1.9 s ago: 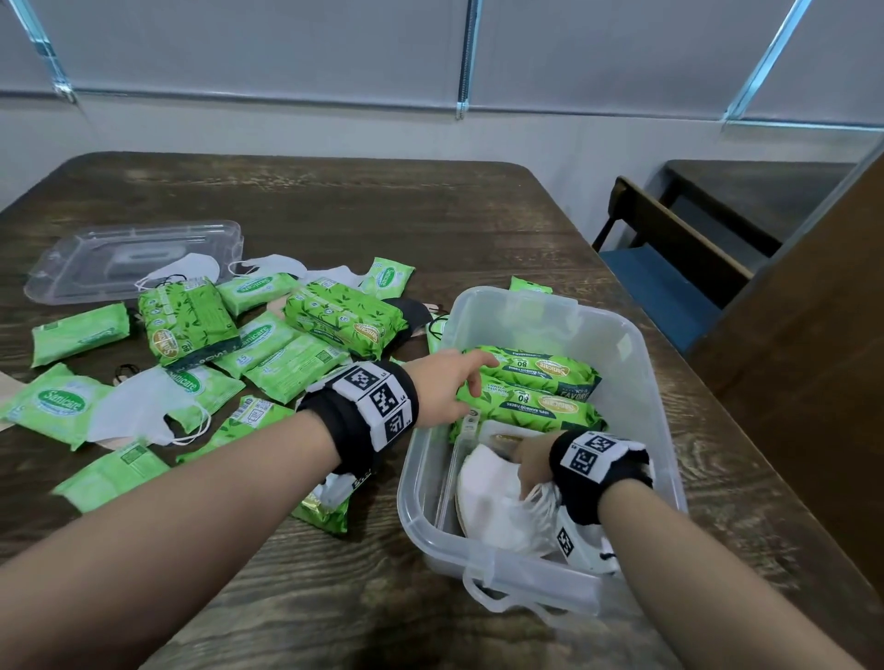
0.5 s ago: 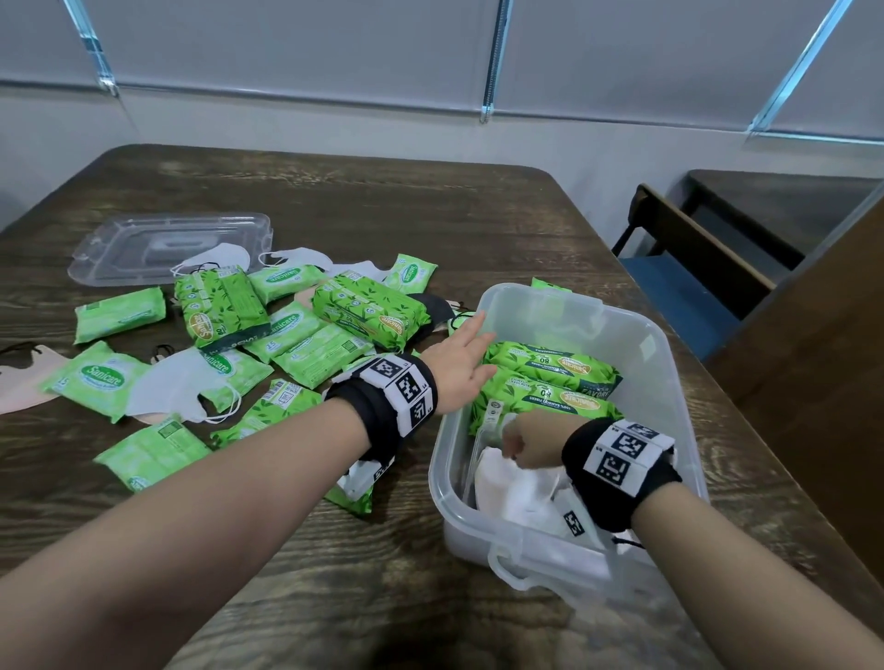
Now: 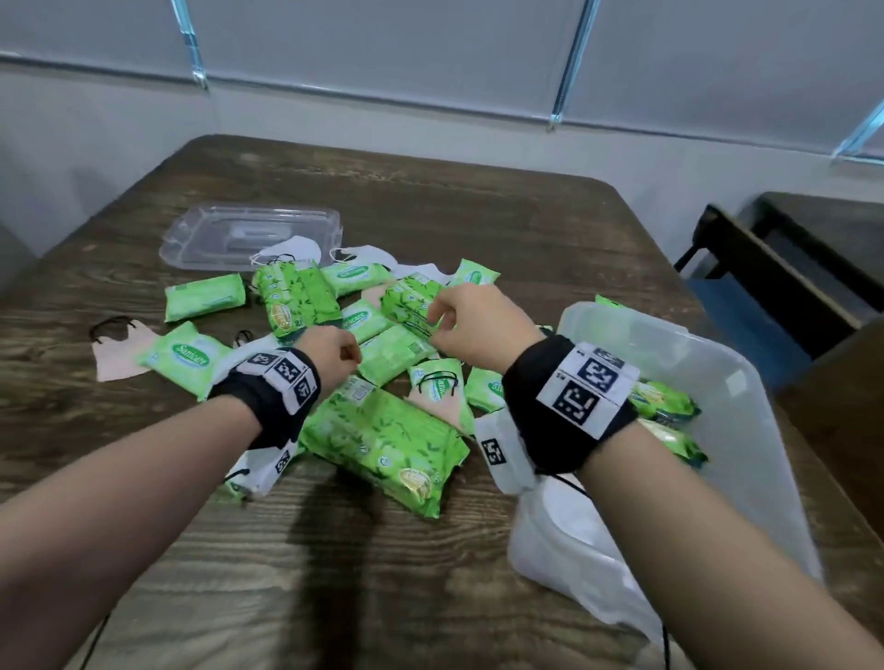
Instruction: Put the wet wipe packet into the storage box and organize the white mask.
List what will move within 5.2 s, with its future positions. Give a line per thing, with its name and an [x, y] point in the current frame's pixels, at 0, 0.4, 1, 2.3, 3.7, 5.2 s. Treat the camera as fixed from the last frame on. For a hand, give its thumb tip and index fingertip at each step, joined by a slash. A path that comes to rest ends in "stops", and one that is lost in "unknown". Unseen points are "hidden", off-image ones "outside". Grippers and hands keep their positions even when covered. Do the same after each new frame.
large green wet wipe pack: [384, 442] [346, 432] [339, 430] [423, 328] [384, 308] [652, 353]
white face mask: [246, 354] [270, 360] [262, 362] [335, 348] [307, 325] [557, 331]
left hand: [354, 361]/[357, 361] [261, 377]/[236, 356] [242, 365]/[226, 361] [411, 314]/[391, 321] [382, 209]/[383, 278] [590, 301]/[572, 313]
right hand: [438, 333]/[429, 322] [344, 471]/[370, 379] [341, 473]/[373, 379] [485, 300]/[440, 284] [392, 298]/[382, 296] [644, 358]/[636, 331]

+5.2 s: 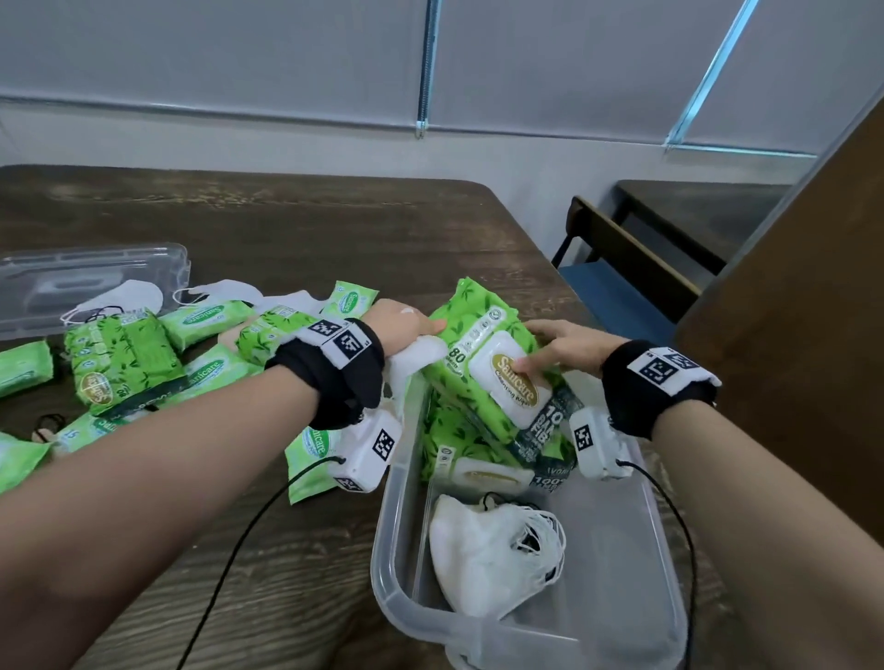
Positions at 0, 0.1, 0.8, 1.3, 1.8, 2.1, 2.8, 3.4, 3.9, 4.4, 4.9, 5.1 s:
large green wet wipe pack: [497, 376] [492, 373] [491, 366] [477, 394] [539, 447] stops
white face mask: [414, 359] [408, 362] [377, 363] [379, 374] [456, 413] [445, 398] [453, 429] [440, 423] [449, 449] [464, 478] [449, 392] [443, 399]
stack of white and beige masks: [490, 555] [490, 555] [490, 555] [490, 555] [490, 555] [490, 555] [490, 555] [481, 564] [482, 559] [489, 567] [475, 561] [471, 563]
left hand: [444, 322]/[431, 335] [431, 324]/[413, 328] [412, 295]/[400, 337] [388, 297]/[394, 319] [449, 380]/[440, 364] [444, 380]/[438, 370] [451, 406]/[474, 403] [437, 386]/[456, 366] [448, 410]/[450, 399] [457, 433]/[458, 425] [442, 348]/[437, 346] [434, 352]/[434, 350]
right hand: [503, 374]/[499, 343] [496, 370]/[503, 336] [521, 430]/[515, 333] [465, 433]/[481, 352] [462, 383]/[468, 384] [456, 391]/[451, 380] [455, 419]/[441, 390] [463, 527]/[458, 532] [516, 557]/[508, 541] [457, 455]/[485, 459] [448, 541]/[448, 495] [443, 548]/[437, 494]

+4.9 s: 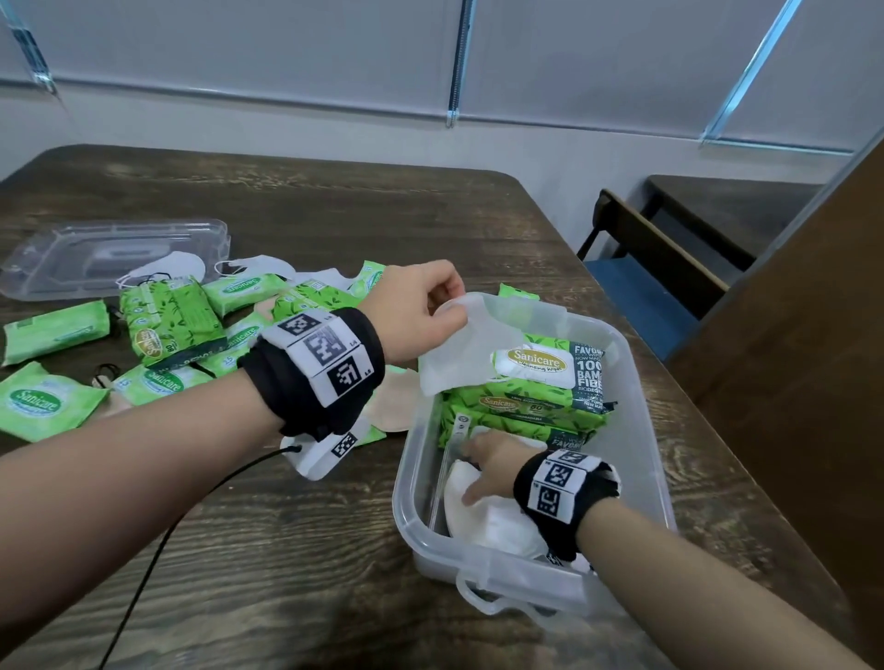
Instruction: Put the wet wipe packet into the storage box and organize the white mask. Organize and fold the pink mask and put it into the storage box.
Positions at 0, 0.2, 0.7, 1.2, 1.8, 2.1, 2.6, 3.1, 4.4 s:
white face mask: [470, 348] [462, 353] [452, 343] [490, 384] [476, 395] [467, 393] [481, 513] [483, 522] [456, 486]
pink mask with black loops: [395, 402] [395, 402] [395, 402] [395, 402] [395, 402] [395, 402] [395, 402] [400, 399] [325, 380]
left hand: [465, 306]/[460, 306] [458, 309]/[458, 308] [445, 304]/[451, 304] [540, 325]/[523, 315] [479, 352]/[480, 328] [468, 347]/[469, 323] [423, 338]/[421, 336] [381, 408]/[365, 389] [316, 369]/[307, 357]
right hand: [461, 498]/[463, 459] [456, 504]/[452, 458] [476, 487]/[469, 474] [515, 349]/[517, 325] [491, 385]/[491, 385] [473, 381]/[467, 373] [477, 499]/[491, 477] [472, 495]/[478, 455] [419, 379]/[433, 371]

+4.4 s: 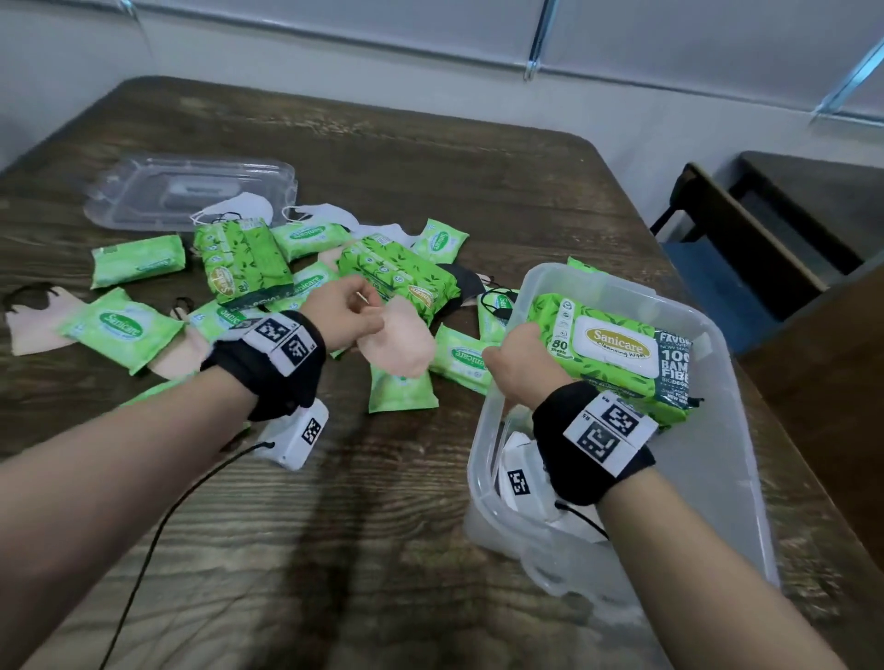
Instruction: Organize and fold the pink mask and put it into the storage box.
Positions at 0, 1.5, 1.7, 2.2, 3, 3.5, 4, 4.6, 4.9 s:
pink mask with black loops: [399, 338] [248, 359] [250, 367] [242, 367] [164, 354] [174, 346] [170, 335] [209, 337] [232, 341]
pink mask with black loops: [180, 354] [190, 355] [197, 353] [127, 321] [143, 353] [168, 347] hidden hidden hidden
pink mask with black loops: [44, 321] [44, 321] [44, 321] [44, 321] [44, 321] [44, 321] [51, 315] [66, 365] [159, 316]
left hand: [388, 326]/[380, 312] [208, 364]/[188, 362] [210, 378]/[190, 335] [158, 322]/[130, 331] [174, 302]/[172, 312] [189, 295]/[171, 290] [72, 333]/[42, 319] [103, 342]/[66, 340] [175, 252]/[171, 269]
right hand: [493, 348]/[509, 341] [274, 352]/[285, 360] [284, 361]/[283, 367] [262, 348]/[279, 366] [246, 339]/[229, 332] [193, 315]/[205, 304] [196, 320]/[195, 309] [235, 323]/[232, 314] [255, 320]/[248, 320]

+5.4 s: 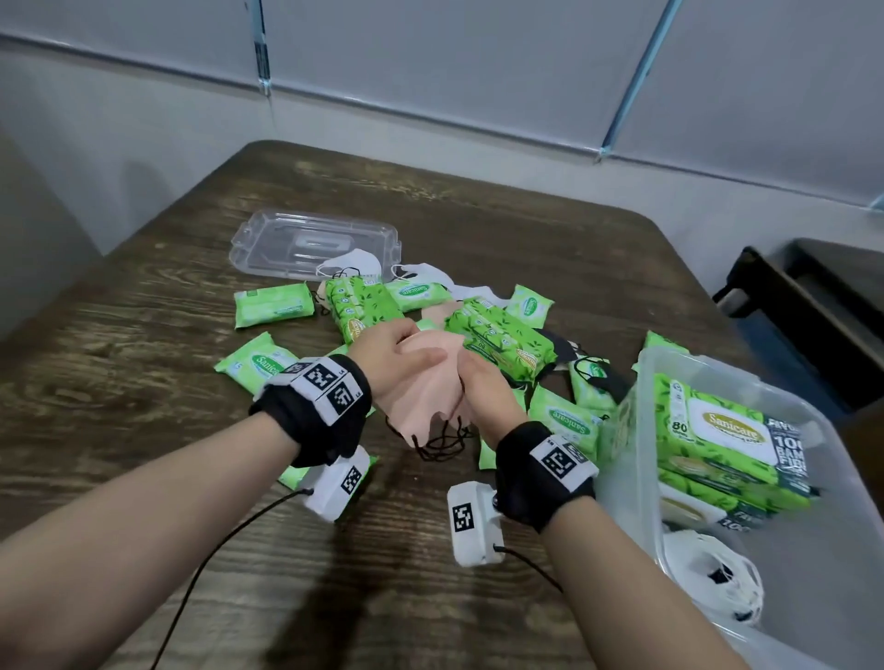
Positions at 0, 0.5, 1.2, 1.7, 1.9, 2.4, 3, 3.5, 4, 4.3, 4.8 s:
pink mask with black loops: [428, 394] [405, 353] [386, 301] [385, 310] [382, 309] [384, 297] [427, 376] [445, 377] [432, 350] [456, 372] [436, 364]
pink mask with black loops: [420, 391] [400, 350] hidden hidden hidden hidden hidden hidden hidden hidden hidden
pink mask with black loops: [439, 314] [439, 314] [434, 303] [430, 318] [425, 322] [444, 304] [482, 351] [491, 358] [490, 354] hidden hidden
left hand: [444, 351]/[417, 356] [413, 336]/[406, 335] [393, 288]/[394, 282] [394, 298]/[394, 291] [392, 296]/[392, 290] [398, 283]/[397, 277] [456, 366]/[453, 354] [471, 357]/[456, 360] [442, 335]/[456, 326] [486, 351]/[496, 334] [462, 337]/[449, 336]
right hand: [454, 347]/[428, 361] [426, 351]/[428, 357] [422, 312]/[425, 312] [435, 316]/[437, 323] [433, 317]/[436, 321] [455, 287]/[446, 290] [489, 352]/[499, 329] [499, 324]/[475, 348] [492, 348]/[480, 352] [458, 319]/[446, 323] [463, 320]/[450, 340]

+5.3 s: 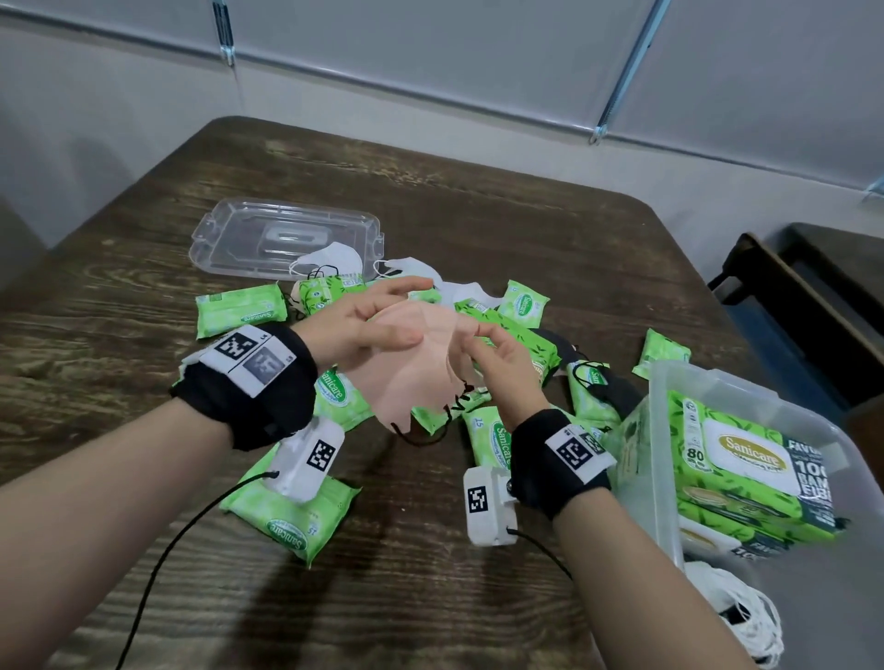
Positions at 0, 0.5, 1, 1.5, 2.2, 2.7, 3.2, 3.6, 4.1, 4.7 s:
pink mask with black loops: [407, 362] [408, 357] [416, 337] [418, 330] [431, 335] [446, 324] [417, 341] [422, 340] [411, 329] [402, 334]
large green wet wipe pack: hidden hidden [350, 320] [378, 411] stops
pink mask with black loops: hidden hidden [325, 279] [325, 279] [333, 321] [407, 302] [409, 327] [413, 324] hidden hidden
left hand: [422, 338]/[433, 328] [409, 308]/[400, 307] [363, 326]/[336, 336] [387, 356]/[371, 363] [344, 334]/[339, 319] [401, 297]/[413, 289] [444, 330]/[442, 280] [451, 314]/[437, 274] [380, 300]/[364, 310] [329, 323]/[329, 300]
right hand: [460, 338]/[459, 338] [416, 348]/[412, 340] [425, 331]/[424, 326] [428, 325]/[427, 320] [440, 332]/[436, 320] [449, 330]/[448, 329] [451, 343]/[435, 333] [438, 336]/[413, 308] [425, 326]/[419, 313] [414, 329]/[410, 319]

